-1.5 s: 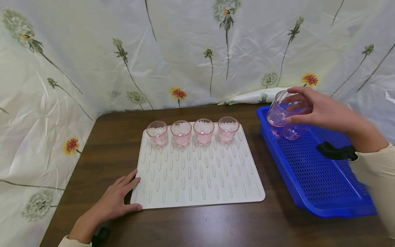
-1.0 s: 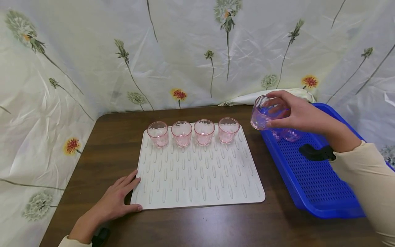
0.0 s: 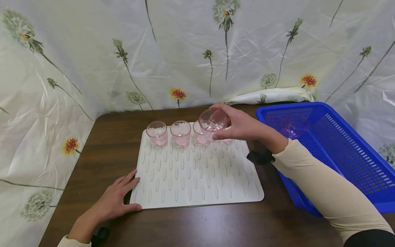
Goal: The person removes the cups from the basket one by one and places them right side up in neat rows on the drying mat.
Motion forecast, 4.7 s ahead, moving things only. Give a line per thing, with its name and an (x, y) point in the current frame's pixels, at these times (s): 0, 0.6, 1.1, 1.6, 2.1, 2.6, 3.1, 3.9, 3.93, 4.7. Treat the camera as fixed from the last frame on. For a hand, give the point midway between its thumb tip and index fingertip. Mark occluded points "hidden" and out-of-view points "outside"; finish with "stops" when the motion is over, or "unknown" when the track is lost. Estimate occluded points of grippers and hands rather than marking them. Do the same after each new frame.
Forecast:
pink transparent cup: (213, 123) (189, 143) (175, 151) (170, 154) (169, 157) stops
right hand: (218, 122) (196, 141) (183, 149) (178, 152) (177, 154) (177, 155) (176, 154) (191, 153) (192, 153) (223, 139)

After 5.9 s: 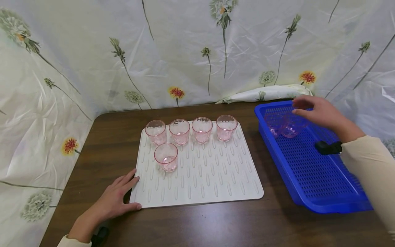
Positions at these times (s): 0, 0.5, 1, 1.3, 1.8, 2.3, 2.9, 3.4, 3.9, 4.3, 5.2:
pink transparent cup: (292, 126) (292, 126) (292, 126) (292, 125) (292, 125) (294, 123) (311, 108) (306, 99) (289, 91) (260, 90) (205, 98)
right hand: (295, 107) (304, 113) (299, 118) (297, 119) (297, 119) (298, 117) (319, 103) (314, 92) (296, 85) (267, 86) (213, 95)

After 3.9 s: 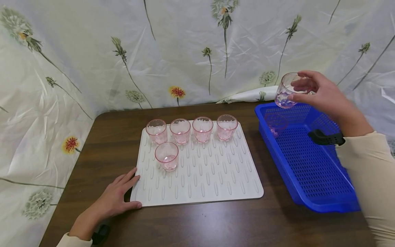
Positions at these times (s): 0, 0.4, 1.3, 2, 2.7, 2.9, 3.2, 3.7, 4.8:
pink transparent cup: (289, 91) (261, 90) (206, 97) (197, 120) (196, 137) (195, 143) (194, 147) (193, 150) (193, 152)
right hand: (296, 85) (267, 86) (214, 94) (202, 118) (202, 134) (201, 140) (200, 143) (199, 146) (199, 147)

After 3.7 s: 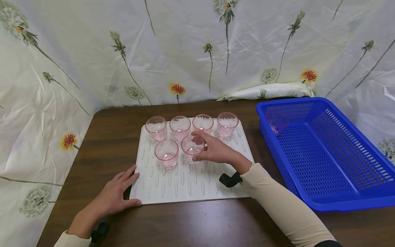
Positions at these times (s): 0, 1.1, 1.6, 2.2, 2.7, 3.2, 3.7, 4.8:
right hand: (199, 144) (199, 145) (206, 141) (246, 129) (276, 115) (287, 111) (280, 116) (279, 120)

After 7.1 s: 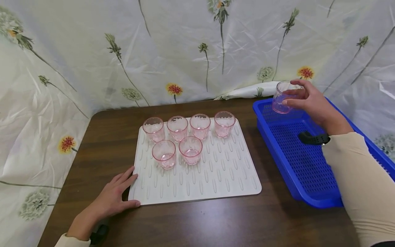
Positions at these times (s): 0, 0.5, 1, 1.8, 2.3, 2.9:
pink transparent cup: (285, 97) (266, 86) (241, 80) (218, 124) (218, 138) (216, 143)
right hand: (290, 91) (271, 80) (246, 75) (223, 121) (223, 136) (221, 141)

